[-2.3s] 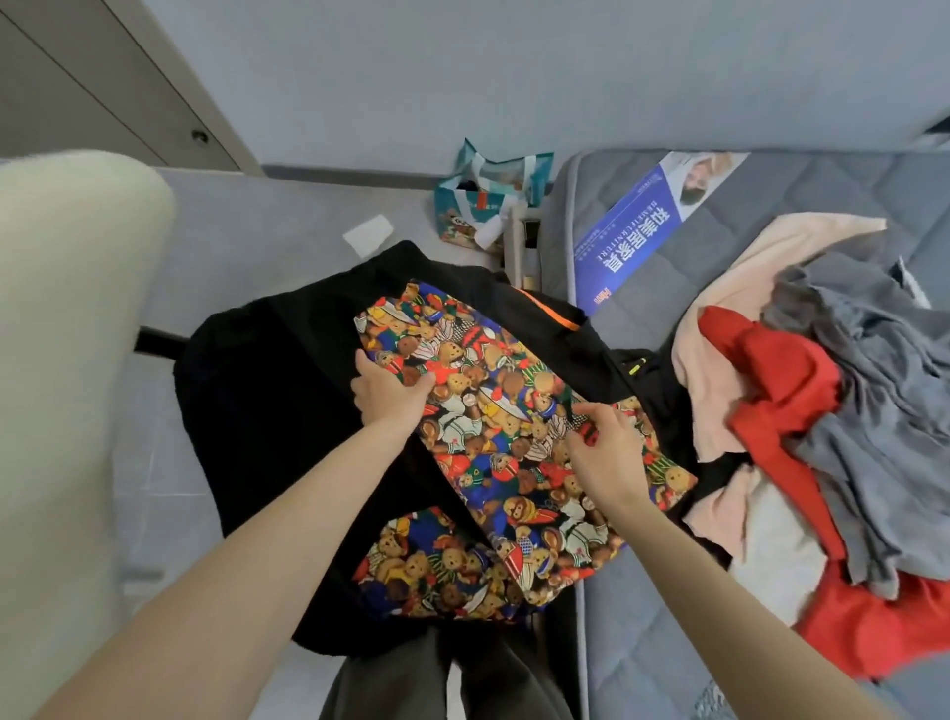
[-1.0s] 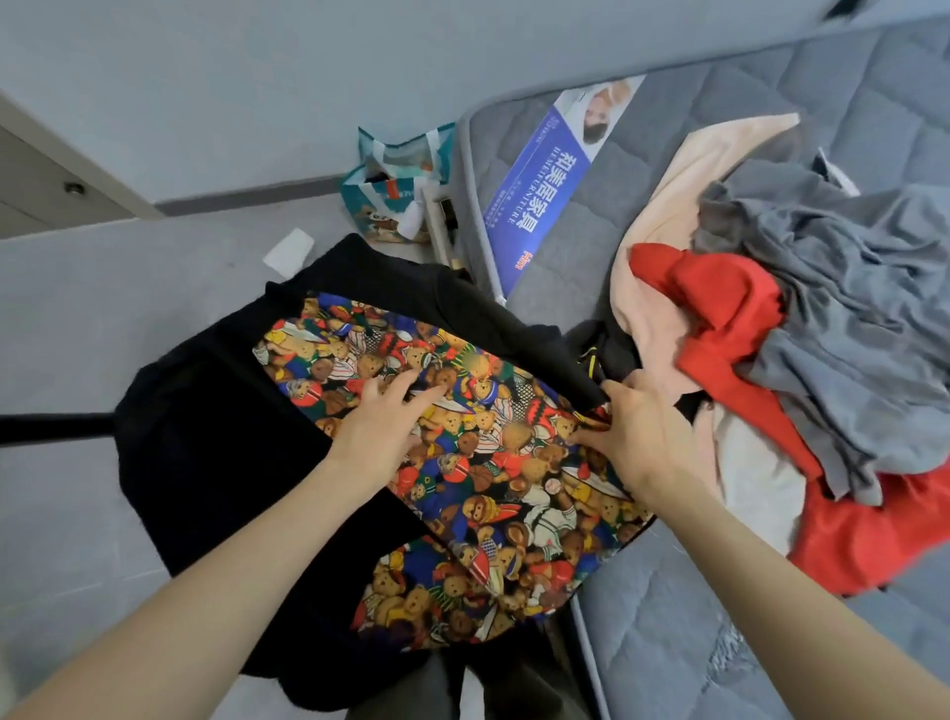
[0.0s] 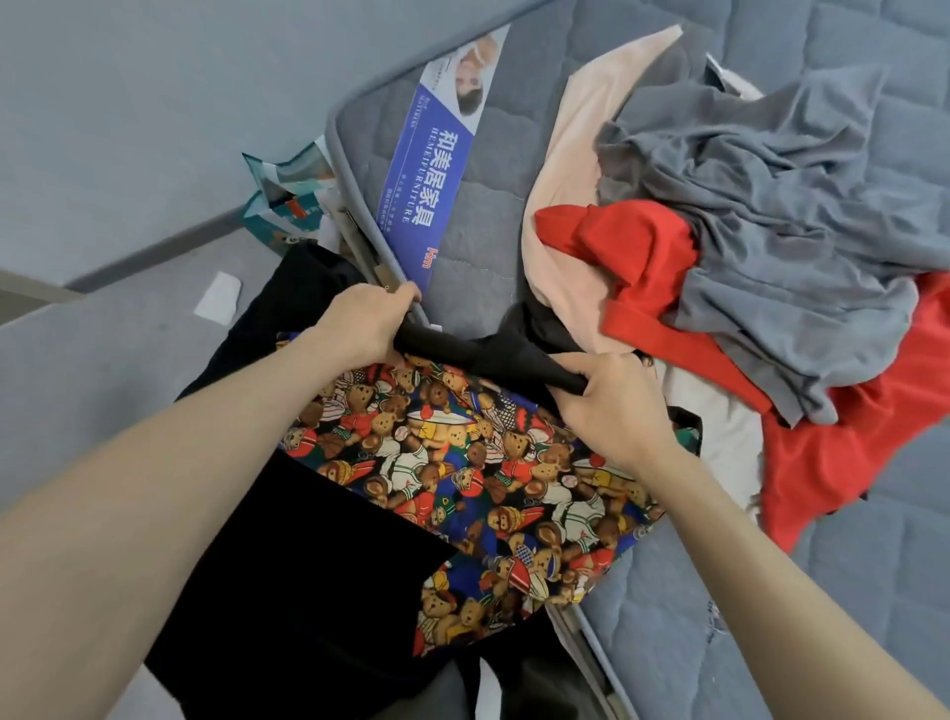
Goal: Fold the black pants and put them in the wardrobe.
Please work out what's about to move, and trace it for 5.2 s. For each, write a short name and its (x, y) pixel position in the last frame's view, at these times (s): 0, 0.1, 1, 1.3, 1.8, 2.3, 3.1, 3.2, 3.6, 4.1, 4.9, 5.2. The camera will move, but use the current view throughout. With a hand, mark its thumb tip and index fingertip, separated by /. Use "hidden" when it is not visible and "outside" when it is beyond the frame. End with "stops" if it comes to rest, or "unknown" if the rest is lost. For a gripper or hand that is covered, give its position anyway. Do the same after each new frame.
black pants with teddy bear print: (386, 490) (386, 483) (414, 359) (403, 458) (405, 452) (394, 439) (364, 484) (351, 490) (353, 468) (370, 448) (391, 446) (393, 441)
left hand: (403, 360)/(413, 296) (389, 348)/(400, 317) (316, 75)/(349, 32) (242, 351)/(278, 297) (260, 534)/(219, 470) (250, 536)/(218, 550) (128, 565)/(79, 547) (152, 550)/(93, 534) (269, 449)/(230, 469) (270, 354)/(236, 341) (420, 418)/(395, 364) (383, 348)/(454, 273)
right hand: (556, 376)/(536, 374) (530, 392)/(531, 398) (807, 211)/(782, 169) (589, 435)/(566, 391) (474, 563)/(487, 532) (407, 603)/(393, 555) (317, 642)/(295, 625) (330, 596)/(307, 593) (450, 480)/(450, 395) (499, 404)/(492, 349) (527, 454)/(524, 395) (535, 427)/(554, 362)

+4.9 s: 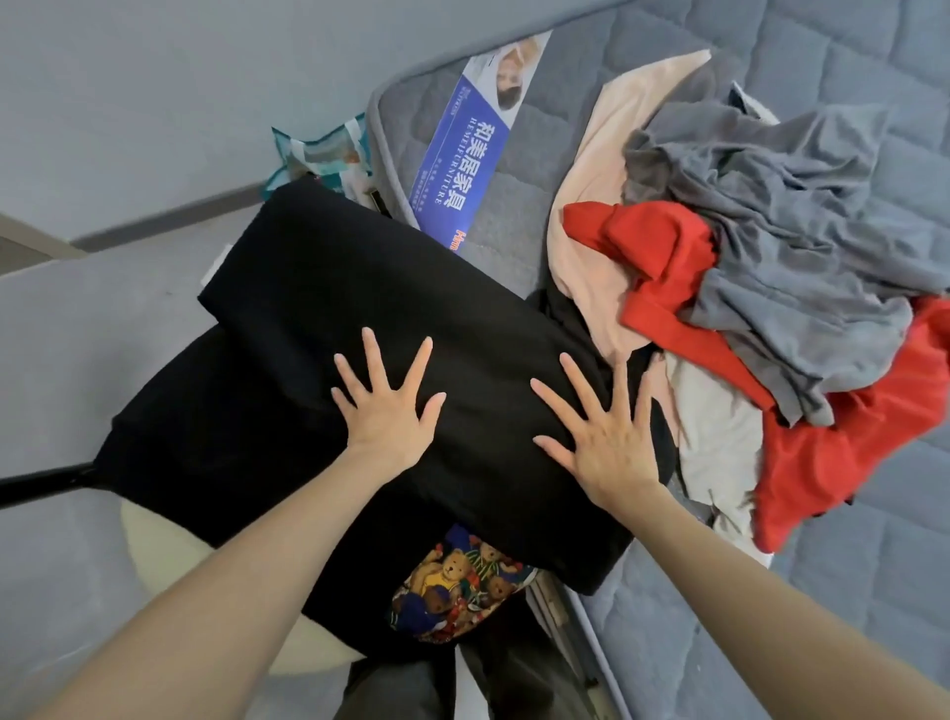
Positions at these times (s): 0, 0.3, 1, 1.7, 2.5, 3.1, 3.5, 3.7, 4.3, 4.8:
black pants with teddy bear print: (408, 416) (413, 410) (421, 342) (340, 433) (338, 415) (367, 426) (362, 435) (359, 438) (377, 462) (346, 430)
left hand: (438, 392)/(419, 337) (408, 320)/(487, 252) (334, 211)/(382, 163) (285, 435)/(308, 380) (545, 467)/(534, 400) (541, 494)/(520, 423) (544, 597)/(508, 489) (535, 582)/(502, 487) (185, 380)/(120, 356) (133, 287)/(146, 297)
right hand: (540, 434)/(541, 378) (550, 408)/(572, 348) (596, 318)/(582, 286) (402, 502)/(396, 468) (568, 422)/(584, 447) (658, 495)/(669, 477) (573, 540)/(559, 492) (579, 523)/(556, 488) (335, 350)/(312, 312) (285, 307)/(280, 264)

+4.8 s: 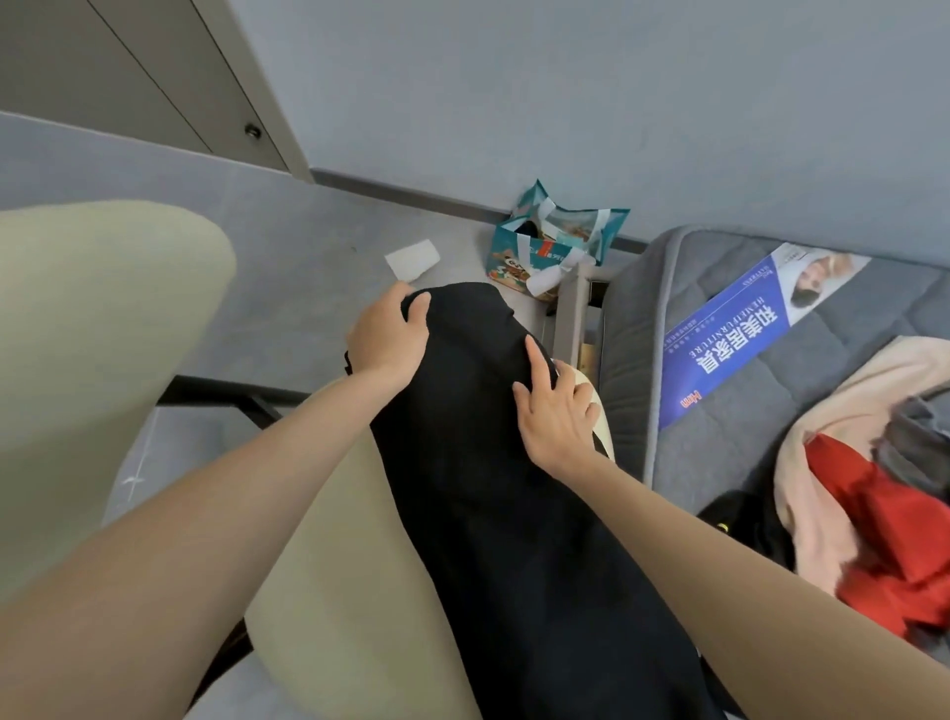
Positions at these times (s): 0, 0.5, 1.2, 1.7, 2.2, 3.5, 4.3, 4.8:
black pants with teddy bear print: (512, 527) (491, 522) (517, 538) outside (533, 563) (482, 516) (481, 524) (480, 683)
left hand: (415, 291)/(410, 299) (366, 393)/(300, 380) (392, 481)/(381, 479) unknown
right hand: (520, 378)/(534, 335) (521, 408)/(542, 393) (550, 463)/(564, 404) unknown

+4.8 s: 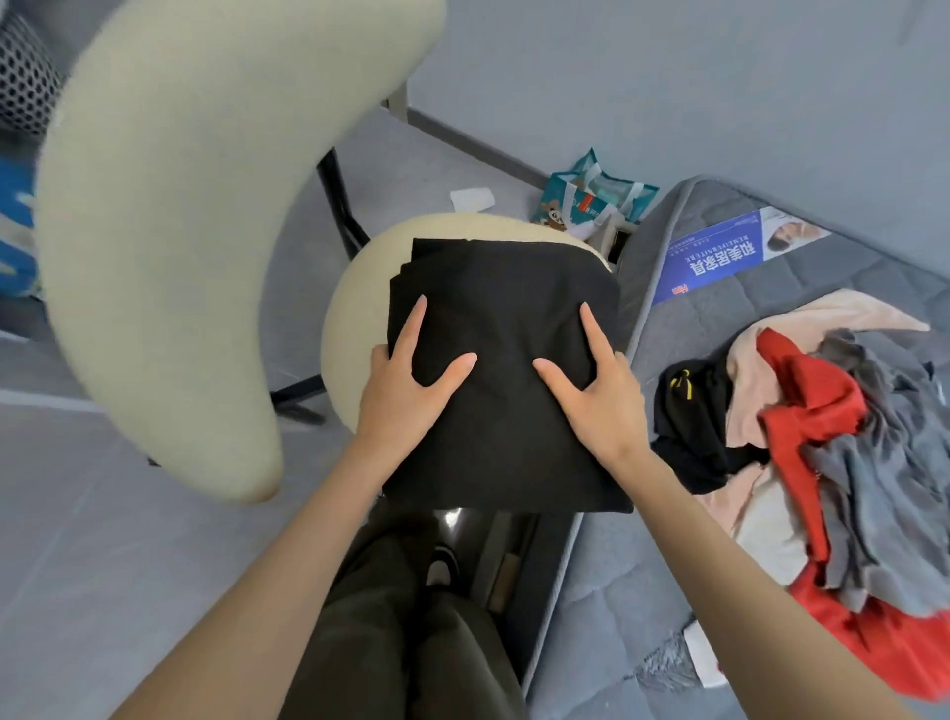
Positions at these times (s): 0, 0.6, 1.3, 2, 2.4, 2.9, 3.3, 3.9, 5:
black pants with teddy bear print: (505, 374) (143, 663) hidden hidden hidden hidden hidden hidden hidden

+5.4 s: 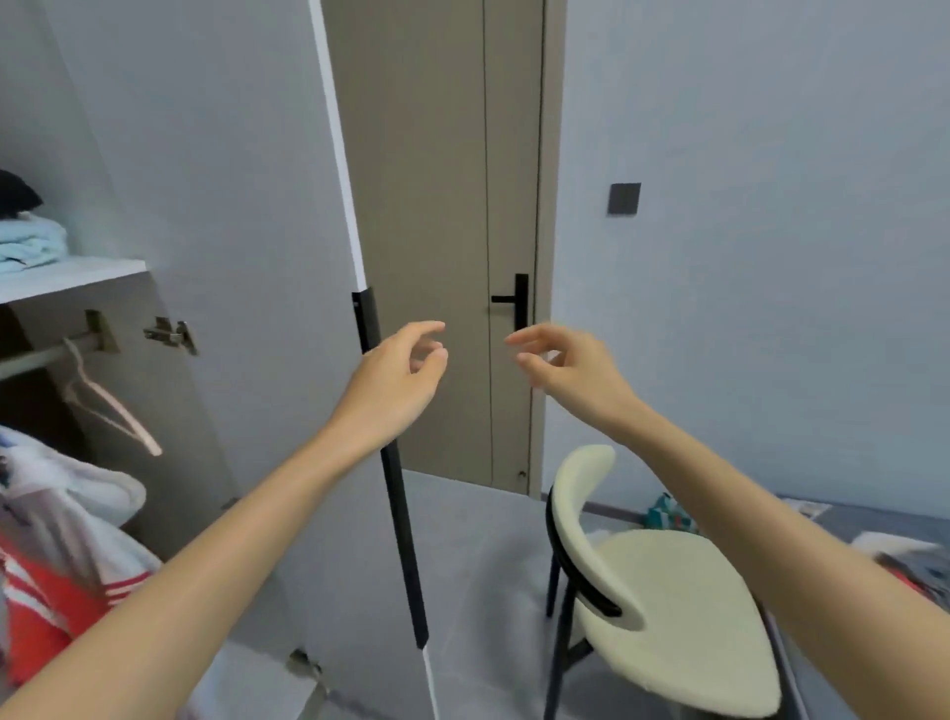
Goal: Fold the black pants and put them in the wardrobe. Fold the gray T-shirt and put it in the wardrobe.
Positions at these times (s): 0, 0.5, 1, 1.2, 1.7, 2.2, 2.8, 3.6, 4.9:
gray T-shirt: (923, 569) (923, 569) (923, 569) (923, 569) (923, 569) (923, 569) (923, 569) outside (901, 642)
left hand: (441, 345)/(448, 319) (759, 401)/(754, 383) (854, 467)/(850, 457) (835, 474)/(833, 468) (746, 480)/(744, 475) (701, 551)/(695, 540) (861, 577)/(849, 562) (899, 584)/(862, 541) (800, 538)/(797, 520)
right hand: (519, 352)/(505, 344) (842, 447)/(824, 435) outside outside/(939, 547) (812, 513)/(802, 509) (734, 544)/(724, 537) (921, 605)/(902, 590) (932, 556)/(932, 558) (789, 581)/(803, 557)

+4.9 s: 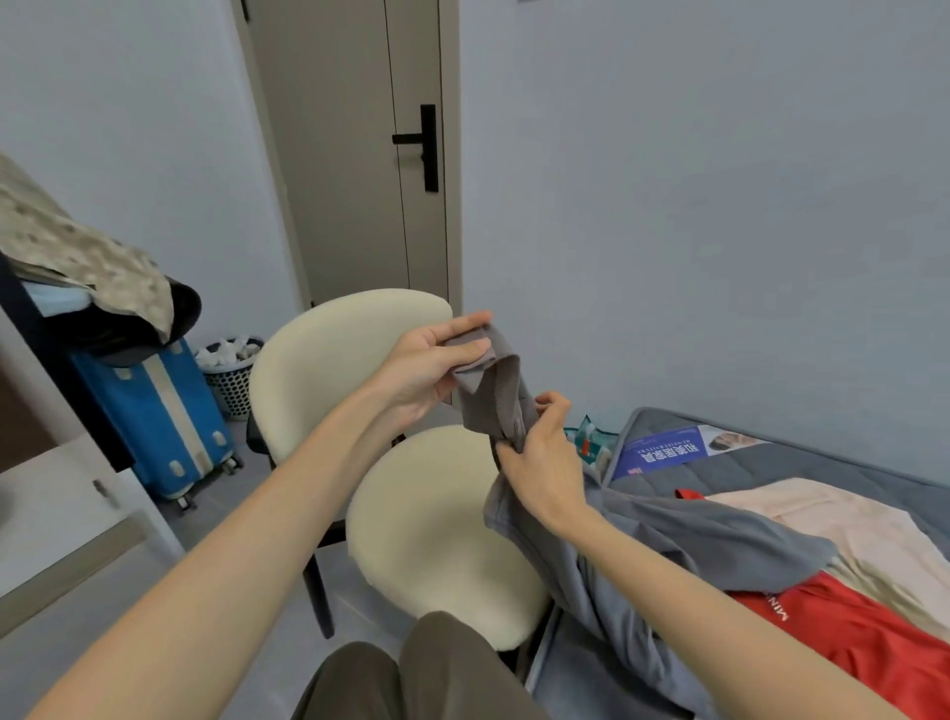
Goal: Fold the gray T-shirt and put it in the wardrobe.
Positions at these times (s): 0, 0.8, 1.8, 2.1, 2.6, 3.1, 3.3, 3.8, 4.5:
gray T-shirt: (616, 549) (591, 488) (522, 573) (504, 544) (497, 543) (498, 518) (505, 515) (494, 538) (475, 515)
left hand: (485, 350)/(491, 321) (396, 371)/(351, 305) (456, 374)/(449, 372) (428, 354)/(384, 349) (429, 334)/(437, 320) (399, 311)/(394, 319) (374, 292)/(364, 303) (394, 300)/(380, 315) (381, 305)/(368, 327)
right hand: (500, 441)/(530, 406) (561, 321)/(563, 339) (445, 495)/(457, 434) (504, 420)/(505, 419) (505, 449)/(508, 412) (546, 463)/(568, 458) (596, 441)/(595, 432) (422, 587)/(455, 504) (564, 454)/(561, 455)

